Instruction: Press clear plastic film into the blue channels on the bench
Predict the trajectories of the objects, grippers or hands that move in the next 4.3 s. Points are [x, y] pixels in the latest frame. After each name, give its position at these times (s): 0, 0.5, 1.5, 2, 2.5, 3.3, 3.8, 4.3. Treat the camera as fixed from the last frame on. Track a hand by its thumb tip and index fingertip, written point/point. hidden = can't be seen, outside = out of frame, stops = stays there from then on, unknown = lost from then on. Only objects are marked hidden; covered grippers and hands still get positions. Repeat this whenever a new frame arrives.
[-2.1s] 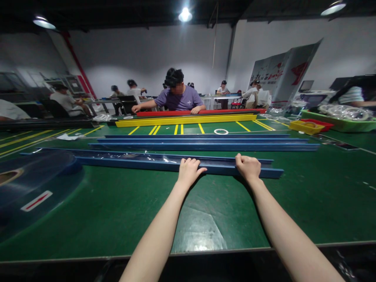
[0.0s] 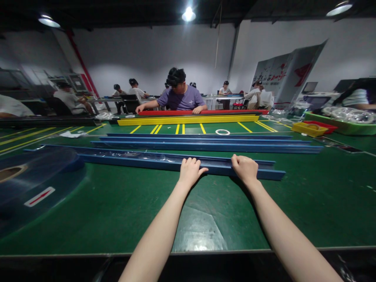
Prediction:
long blue channel lined with clear film: [162, 163] [163, 163] [163, 163] [164, 163] [164, 163] [162, 163] [170, 162] [182, 164]
right hand: [234, 156]/[235, 164] [226, 157]/[228, 166] [225, 157]/[227, 165] [225, 157]/[227, 165] [215, 158]/[217, 164] [213, 158]/[215, 164] [225, 157]/[226, 164] [238, 157]/[238, 164]

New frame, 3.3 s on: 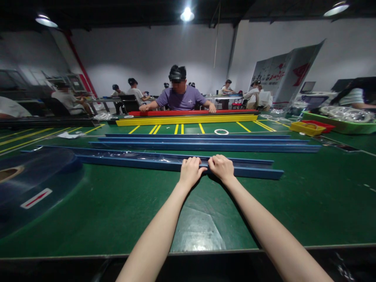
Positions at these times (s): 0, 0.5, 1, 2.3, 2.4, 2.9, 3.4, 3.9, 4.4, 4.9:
long blue channel lined with clear film: [161, 163] [169, 162] [181, 164] [182, 164] [182, 164] [181, 163] [183, 163] [181, 163] [181, 164] [195, 165]
right hand: [212, 158]/[214, 164] [224, 156]/[225, 164] [237, 157]/[237, 164] [237, 157]/[237, 163] [237, 157]/[236, 163] [236, 156]/[236, 162] [224, 156]/[226, 163] [220, 156]/[222, 164] [220, 157]/[222, 164] [237, 157]/[237, 163]

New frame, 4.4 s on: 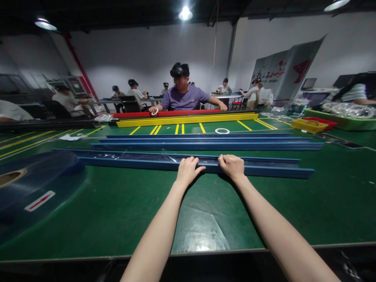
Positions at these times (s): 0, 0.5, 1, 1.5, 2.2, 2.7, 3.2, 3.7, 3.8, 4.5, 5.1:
long blue channel lined with clear film: [182, 164] [197, 164] [197, 165] [197, 166] [198, 165] stops
right hand: [222, 156]/[223, 163] [239, 156]/[239, 162] [238, 156]/[238, 162] [237, 156]/[238, 162] [233, 155]/[235, 163] [224, 157]/[226, 165] [223, 157]/[226, 165] [223, 157]/[225, 163] [223, 157]/[224, 164] [223, 156]/[224, 163] [215, 156]/[218, 164]

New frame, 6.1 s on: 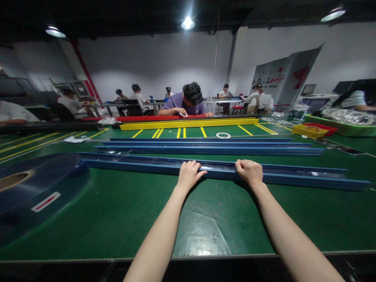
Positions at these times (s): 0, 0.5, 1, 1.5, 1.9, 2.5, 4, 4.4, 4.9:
right hand: [238, 161]/[240, 169] [238, 159]/[240, 168] [224, 163]/[227, 171] [219, 166]/[222, 172] [217, 167]/[220, 173] stops

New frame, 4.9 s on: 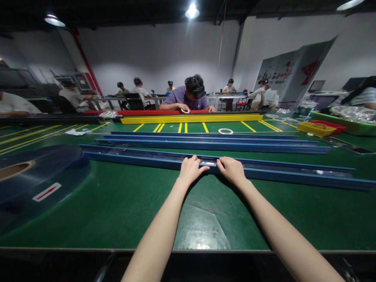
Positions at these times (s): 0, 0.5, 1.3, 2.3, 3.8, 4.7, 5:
long blue channel lined with clear film: [223, 166] [223, 166] [224, 166] [230, 166] stops
right hand: [218, 160]/[220, 166] [218, 160]/[220, 167] [218, 160]/[220, 166] [233, 157]/[234, 164] [222, 156]/[225, 164] [219, 158]/[225, 165] [219, 158]/[225, 165]

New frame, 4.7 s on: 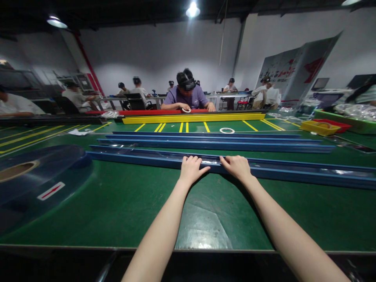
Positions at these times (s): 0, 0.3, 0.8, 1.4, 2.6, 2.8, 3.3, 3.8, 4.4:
right hand: [220, 158]/[226, 164] [221, 157]/[227, 164] [221, 158]/[225, 165] [218, 158]/[219, 164] [234, 158]/[236, 165] stops

